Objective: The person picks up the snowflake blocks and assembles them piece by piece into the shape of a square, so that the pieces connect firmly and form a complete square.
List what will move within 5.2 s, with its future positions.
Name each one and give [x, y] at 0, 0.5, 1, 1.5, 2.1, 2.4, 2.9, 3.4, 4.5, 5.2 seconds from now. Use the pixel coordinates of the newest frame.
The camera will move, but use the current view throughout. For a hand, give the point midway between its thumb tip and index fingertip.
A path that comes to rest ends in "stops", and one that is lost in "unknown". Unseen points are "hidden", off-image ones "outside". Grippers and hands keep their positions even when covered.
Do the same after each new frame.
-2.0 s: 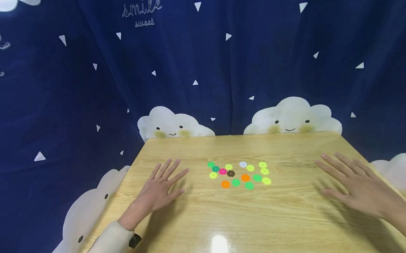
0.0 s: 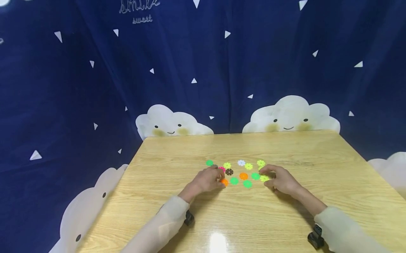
orange snowflake block: [225, 183] [223, 182] [218, 185] [221, 184] [234, 181] [236, 178] [236, 177] [238, 177] [243, 179] [236, 179]
yellow snowflake block: [265, 179] [267, 180] [271, 184] [268, 181] [259, 174] [252, 177] [248, 176] [248, 176] [251, 179] [246, 177]
left hand: [226, 183] [226, 184] [220, 184] [224, 183] [236, 179] [237, 177] [238, 176] [240, 176] [245, 179] [246, 178]
right hand: [263, 178] [265, 178] [270, 180] [267, 181] [260, 173] [253, 175] [251, 176] [251, 177] [254, 182] [247, 181]

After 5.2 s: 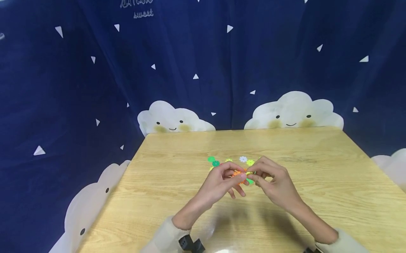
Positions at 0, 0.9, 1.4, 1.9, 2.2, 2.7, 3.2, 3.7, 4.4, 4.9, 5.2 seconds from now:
orange snowflake block: [238, 175] [232, 174] [232, 174] [230, 173] [230, 173] [231, 173] [233, 174] [232, 174] [232, 174] [234, 174] [236, 174]
green snowflake block: [250, 181] [250, 181] [250, 181] [250, 181] [250, 181] [250, 181] [251, 181] [250, 184] [256, 174] stops
right hand: [249, 177] [251, 172] [256, 161] [253, 174] [251, 177] [250, 180] [250, 182] [248, 185] [255, 171] stops

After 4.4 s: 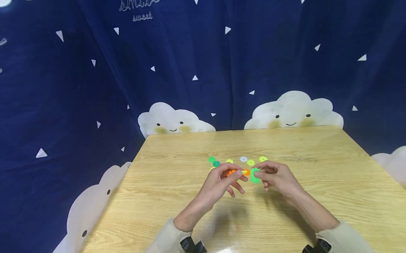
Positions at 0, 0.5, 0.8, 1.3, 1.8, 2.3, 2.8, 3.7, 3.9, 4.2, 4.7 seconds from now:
orange snowflake block: [232, 174] [234, 174] [236, 174] [234, 173] [234, 174] [235, 177] [237, 176] [233, 180] [232, 181] [231, 183] [226, 180]
green snowflake block: [256, 173] [256, 169] [255, 170] [256, 172] [254, 173] [255, 175] [255, 175] [252, 174] [251, 175] [248, 175] [244, 176]
left hand: [245, 172] [248, 173] [249, 174] [248, 174] [248, 175] [250, 176] [253, 174] [252, 174] [251, 176] [248, 174] [244, 175]

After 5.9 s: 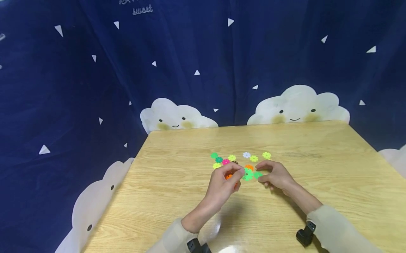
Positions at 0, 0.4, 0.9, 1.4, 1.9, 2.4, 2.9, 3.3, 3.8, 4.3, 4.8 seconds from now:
orange snowflake block: hidden [230, 178] [231, 178] [231, 178] [232, 178] [233, 179] [233, 178] [233, 176] [230, 174] [231, 170] [231, 168]
green snowflake block: [258, 175] [258, 175] [261, 178] [260, 183] [258, 174] [260, 168] [264, 167] [261, 170] [259, 169] [258, 165] [256, 164]
right hand: [258, 174] [258, 176] [258, 175] [258, 178] [257, 175] [261, 167] [264, 165] [263, 169] [261, 170] [259, 166] [259, 164]

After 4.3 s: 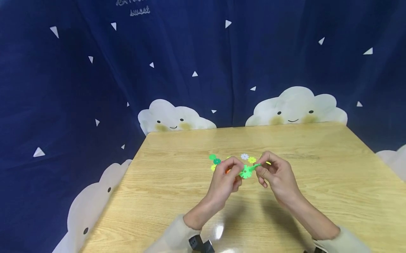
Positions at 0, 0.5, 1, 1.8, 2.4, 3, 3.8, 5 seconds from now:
green snowflake block: [246, 171] [245, 170] [248, 172] [233, 166] [223, 162] [221, 163] [223, 164] hidden
green snowflake block: [255, 167] [254, 166] [255, 167] [240, 164] [232, 160] [229, 161] [230, 161] [237, 165]
yellow snowflake block: [266, 162] [266, 162] [266, 162] [266, 162] [266, 162] [266, 162] [265, 168] [260, 168]
left hand: [245, 169] [244, 168] [246, 170] [246, 163] [234, 159] [231, 160] [232, 161] [238, 164]
right hand: [257, 168] [256, 166] [256, 168] [247, 163] [267, 150] [265, 160] [263, 169] [261, 167]

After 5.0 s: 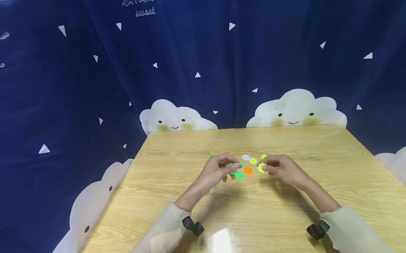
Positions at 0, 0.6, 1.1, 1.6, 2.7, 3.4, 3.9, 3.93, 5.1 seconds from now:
orange snowflake block: hidden [222, 181] hidden hidden [236, 192] [245, 195] [236, 190] stops
yellow snowflake block: hidden [226, 174] [229, 178] [230, 175] [239, 183] [242, 185] [234, 181] stops
green snowflake block: hidden [234, 170] [234, 171] [234, 169] [241, 175] [240, 177] hidden hidden hidden
green snowflake block: [239, 165] [240, 164] [240, 166] [240, 164] [245, 168] [240, 170] [229, 164] stops
yellow snowflake block: [262, 168] [257, 163] [250, 166] [249, 166] [251, 168] [245, 166] [240, 162] stops
right hand: [262, 167] [258, 162] [252, 166] [251, 167] [254, 172] [247, 169] [249, 160] [250, 160] [249, 167]

